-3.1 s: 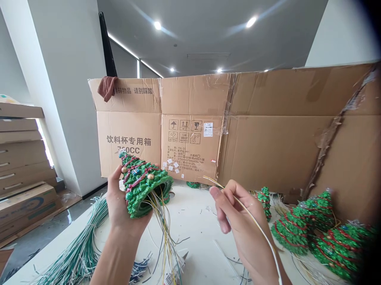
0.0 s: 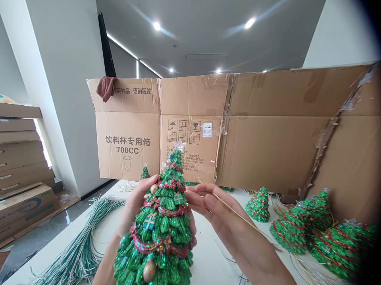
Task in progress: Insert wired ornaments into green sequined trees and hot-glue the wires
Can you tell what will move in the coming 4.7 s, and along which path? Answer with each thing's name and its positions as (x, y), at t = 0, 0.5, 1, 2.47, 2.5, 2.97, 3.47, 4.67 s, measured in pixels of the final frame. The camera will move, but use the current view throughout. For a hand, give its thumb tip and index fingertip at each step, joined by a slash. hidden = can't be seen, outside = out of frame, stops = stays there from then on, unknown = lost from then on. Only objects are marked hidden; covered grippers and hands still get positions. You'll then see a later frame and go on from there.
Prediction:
green sequined Christmas tree: hidden hidden (158, 224) (161, 218) (161, 218) (161, 221) hidden (172, 201)
yellow and white ornament wire: (241, 217) (248, 217) (254, 217) (244, 232) (243, 231) (265, 226) (268, 224) (253, 190)
right hand: (206, 192)/(197, 191) (204, 197)/(201, 187) (214, 188)/(209, 184) (198, 193)/(219, 207) (198, 192)/(220, 207) (220, 185)/(241, 203) (220, 182)/(240, 197) (235, 175)/(212, 179)

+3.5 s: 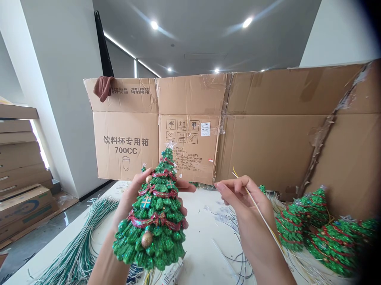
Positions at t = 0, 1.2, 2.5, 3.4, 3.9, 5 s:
green sequined Christmas tree: hidden (170, 201) (162, 195) (160, 169) (171, 181) (168, 189)
yellow and white ornament wire: (265, 221) (250, 188) (248, 210) (266, 191) (273, 190) (266, 181)
right hand: (217, 180)/(237, 195) (232, 174)/(209, 177) (213, 200)/(196, 204) (238, 176)/(226, 170) (245, 177)/(225, 176) (223, 178)/(209, 180)

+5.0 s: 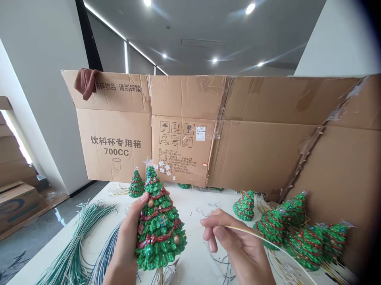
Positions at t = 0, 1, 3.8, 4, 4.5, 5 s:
green sequined Christmas tree: (158, 223) (161, 216) hidden (172, 213) (175, 216) (172, 213)
yellow and white ornament wire: (262, 238) (242, 237) (232, 233) (230, 224) (226, 223) (222, 244)
right hand: (216, 225)/(202, 223) (211, 231)/(197, 233) (198, 224)/(191, 227) (198, 221)/(196, 224) (196, 224)/(200, 234) (191, 226)/(194, 234)

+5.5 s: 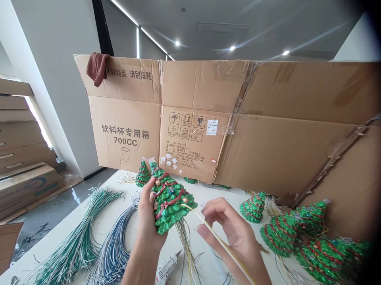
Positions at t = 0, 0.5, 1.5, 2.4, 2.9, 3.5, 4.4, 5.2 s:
green sequined Christmas tree: (170, 198) (169, 199) (173, 202) (169, 203) (166, 200) (165, 200) (171, 202) (175, 206)
yellow and white ornament wire: (219, 240) (183, 201) (166, 187) (175, 209) (181, 224) (187, 231) (192, 225) (193, 234)
left hand: (159, 176)/(169, 180) (160, 181)/(166, 182) (165, 183)/(169, 185) (162, 184)/(165, 184) (158, 183)/(160, 186) (153, 183)/(158, 184) (157, 179)/(166, 182) (160, 182)/(170, 184)
right hand: (201, 220)/(204, 220) (177, 230)/(168, 208) (195, 226)/(181, 223) (190, 239)/(190, 260) (192, 247)/(199, 268) (199, 255)/(211, 272) (194, 214)/(187, 219) (192, 213)/(192, 230)

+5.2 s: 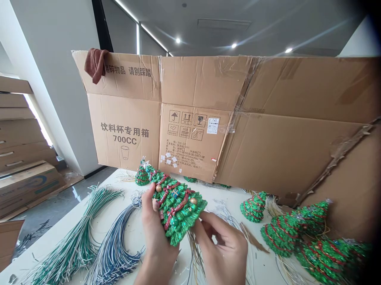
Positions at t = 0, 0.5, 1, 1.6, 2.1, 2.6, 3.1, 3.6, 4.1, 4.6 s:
green sequined Christmas tree: (175, 206) (175, 205) (172, 203) (174, 206) (176, 205) (176, 207) (180, 212) (183, 211) (196, 199) (197, 198)
left hand: (160, 182)/(170, 183) (161, 182)/(170, 184) (160, 181)/(166, 185) (161, 181)/(170, 186) (162, 183)/(169, 188) (158, 184)/(171, 186) (160, 185)/(169, 189) (164, 187)/(173, 190) (183, 183)/(179, 174) (210, 205)/(185, 171)
right hand: (192, 214)/(192, 232) (191, 216)/(190, 231) (185, 218)/(189, 237) (189, 228)/(199, 254) (192, 218)/(192, 231) (195, 214)/(187, 225) (194, 218)/(194, 229) (198, 216)/(201, 236) (207, 207)/(200, 212) (209, 211)/(201, 213)

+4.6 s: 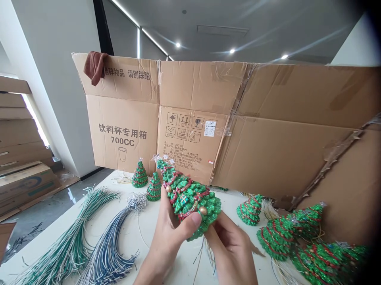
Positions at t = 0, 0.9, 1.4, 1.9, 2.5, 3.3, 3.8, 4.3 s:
left hand: (201, 206)/(179, 173) (205, 214)/(178, 174) (202, 215)/(170, 174) (197, 215)/(170, 175) (198, 218)/(166, 176) (204, 210)/(174, 184) (202, 209)/(172, 180) (191, 202)/(170, 182)
right hand: (201, 213)/(193, 215) (203, 216)/(195, 217) (200, 216)/(194, 221) (202, 216)/(193, 216) (203, 219)/(196, 221) (200, 217)/(195, 221) (205, 218)/(200, 227) unknown

